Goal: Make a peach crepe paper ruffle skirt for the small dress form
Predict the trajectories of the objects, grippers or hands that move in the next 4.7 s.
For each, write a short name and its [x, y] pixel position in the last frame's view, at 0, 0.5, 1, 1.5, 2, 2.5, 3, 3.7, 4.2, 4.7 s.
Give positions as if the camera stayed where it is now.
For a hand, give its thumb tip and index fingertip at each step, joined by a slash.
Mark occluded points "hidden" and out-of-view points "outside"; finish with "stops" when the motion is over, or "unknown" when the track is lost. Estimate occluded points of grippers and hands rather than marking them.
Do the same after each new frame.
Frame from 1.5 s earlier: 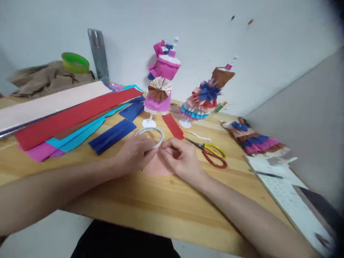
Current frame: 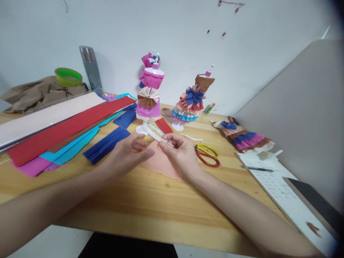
white tape roll: [155, 131] [158, 128] [150, 141] [147, 144] [143, 137] [145, 140] [147, 142] [148, 143] stops
peach crepe paper piece: [160, 161] [165, 155] [157, 163] [154, 165] [150, 156] [152, 163] [153, 167] [155, 164] stops
left hand: [155, 150]/[149, 143] [149, 157]/[140, 167] [149, 147]/[151, 138] [152, 151]/[148, 157] [146, 143]/[140, 152] [148, 146]/[139, 155] [150, 149]/[141, 156] [152, 152]/[141, 158] stops
right hand: [158, 144]/[160, 146] [163, 137]/[166, 138] [155, 152]/[154, 154] [152, 153]/[149, 144] [155, 151]/[155, 140] [157, 150]/[157, 155] [155, 153]/[153, 156] [156, 151]/[159, 151] [157, 151]/[160, 149] [156, 150]/[156, 147]

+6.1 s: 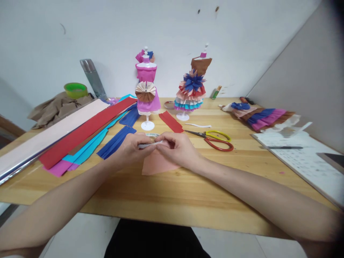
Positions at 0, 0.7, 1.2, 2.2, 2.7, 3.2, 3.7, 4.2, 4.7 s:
white tape roll: [150, 141] [148, 137] [149, 138] [149, 139] [150, 140] [151, 139] [155, 131] [161, 120] [159, 126]
peach crepe paper piece: [159, 162] [157, 162] [158, 158] [158, 160] [158, 160] [159, 161] [159, 152] [165, 142] [166, 147]
left hand: [157, 145]/[149, 154] [154, 146]/[151, 154] [156, 143]/[146, 153] [157, 144]/[148, 153] [158, 145]/[148, 153] [157, 147]/[148, 155] [154, 139]/[148, 119] [160, 150]/[151, 156] [141, 130]/[142, 125]
right hand: [157, 146]/[155, 145] [162, 147]/[155, 136] [162, 140]/[164, 140] [160, 146]/[162, 153] [160, 145]/[166, 150] [160, 146]/[169, 148] [161, 139]/[161, 142] [168, 127]/[169, 130] [166, 131]/[166, 133]

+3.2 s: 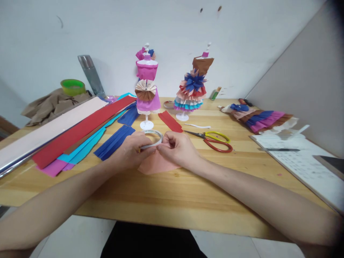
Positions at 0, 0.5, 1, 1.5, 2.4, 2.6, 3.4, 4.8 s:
white tape roll: [150, 139] [154, 131] [160, 119] [158, 126] [150, 133] [149, 132] [149, 132] [152, 137]
peach crepe paper piece: [157, 162] [158, 153] [165, 142] [166, 147] [157, 153] [157, 151] [160, 153] [162, 156]
left hand: [157, 147]/[146, 155] [154, 139]/[148, 118] [159, 150]/[150, 156] [140, 129]/[142, 124] [154, 144]/[151, 149] [153, 141]/[145, 150] [154, 141]/[144, 150] [152, 142]/[152, 150]
right hand: [159, 146]/[168, 148] [160, 139]/[160, 142] [167, 127]/[169, 130] [165, 131]/[165, 133] [159, 142]/[158, 129] [160, 140]/[161, 131] [162, 142]/[160, 147] [160, 145]/[159, 147]

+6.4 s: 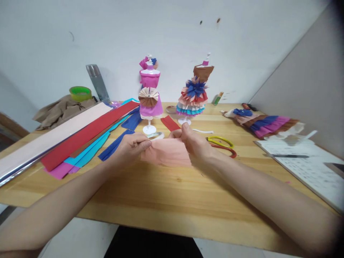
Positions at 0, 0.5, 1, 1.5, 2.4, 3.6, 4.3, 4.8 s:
white tape roll: [153, 136] [152, 137] [154, 139] [155, 146] [154, 138] stops
peach crepe paper piece: [168, 152] [162, 154] [164, 158] [165, 159] [163, 155] [168, 153] stops
left hand: [151, 141]/[144, 152] [158, 148]/[148, 153] [160, 150]/[150, 155] [156, 145]/[151, 159] [157, 146]/[150, 156] stops
right hand: [181, 122]/[172, 147] [161, 146]/[164, 150] [161, 148]/[159, 152] [165, 147]/[167, 153] [165, 146]/[164, 152] [165, 144]/[173, 143] [165, 146]/[165, 149] [166, 146]/[170, 146]

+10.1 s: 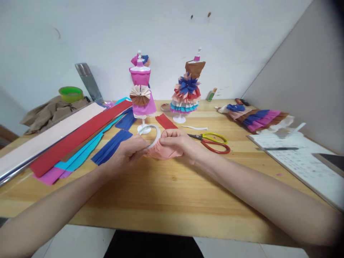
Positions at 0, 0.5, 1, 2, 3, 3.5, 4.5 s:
peach crepe paper piece: [162, 150] [159, 151] [159, 155] [159, 165] [151, 132] [146, 134] [146, 137]
left hand: [150, 149]/[147, 158] [147, 146]/[144, 153] [147, 147]/[146, 155] [151, 153]/[159, 157] [144, 136]/[157, 147] [155, 148]/[153, 152] unknown
right hand: [159, 142]/[165, 143] [161, 137]/[161, 134] [158, 142]/[158, 141] [154, 145]/[157, 156] [155, 118]/[161, 128] [150, 117]/[158, 128] [150, 120]/[157, 130]

